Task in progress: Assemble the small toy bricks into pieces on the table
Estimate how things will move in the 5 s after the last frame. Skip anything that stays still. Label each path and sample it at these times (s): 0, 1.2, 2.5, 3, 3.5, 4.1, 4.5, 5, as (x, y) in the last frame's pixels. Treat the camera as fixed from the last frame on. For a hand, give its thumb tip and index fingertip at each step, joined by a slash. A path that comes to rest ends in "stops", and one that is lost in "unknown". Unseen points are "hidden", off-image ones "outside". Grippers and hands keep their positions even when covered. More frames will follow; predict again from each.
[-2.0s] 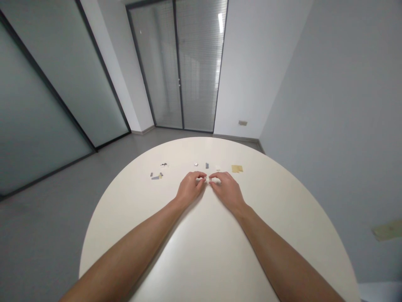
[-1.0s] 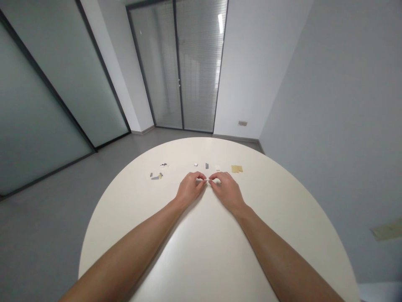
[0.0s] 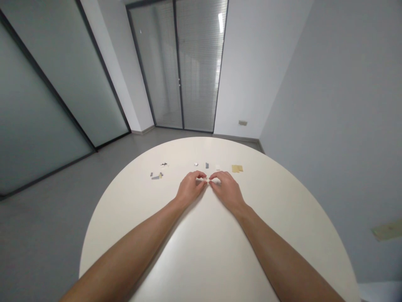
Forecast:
left hand: (204, 182)/(206, 178) (203, 180)/(206, 179) (202, 180)/(205, 179) (203, 180)/(205, 180) (203, 181)/(205, 180) (199, 178)/(201, 176) (185, 174)/(177, 165) (186, 174)/(176, 166)
right hand: (212, 181)/(209, 180) (211, 181)/(209, 179) (221, 179)/(223, 178) (218, 179)/(224, 170) (214, 179)/(225, 163) (215, 181)/(217, 169) (216, 182)/(215, 172) (216, 182)/(216, 172)

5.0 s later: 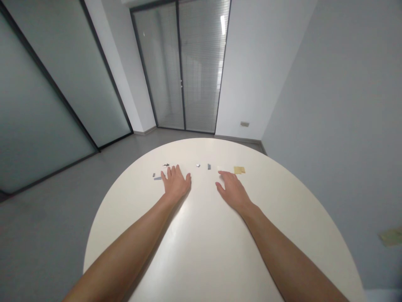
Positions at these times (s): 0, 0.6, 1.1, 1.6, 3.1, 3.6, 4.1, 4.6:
small white toy brick: (172, 168) (207, 181) (209, 181) (208, 180) (208, 180) (209, 180) (209, 179) hidden
left hand: (188, 175)/(179, 166) (209, 189)/(211, 174) (211, 189)/(214, 176) (206, 184)/(208, 178) stops
right hand: (219, 183)/(218, 173) (217, 182)/(215, 178) (214, 184)/(211, 182) (212, 183)/(208, 178) stops

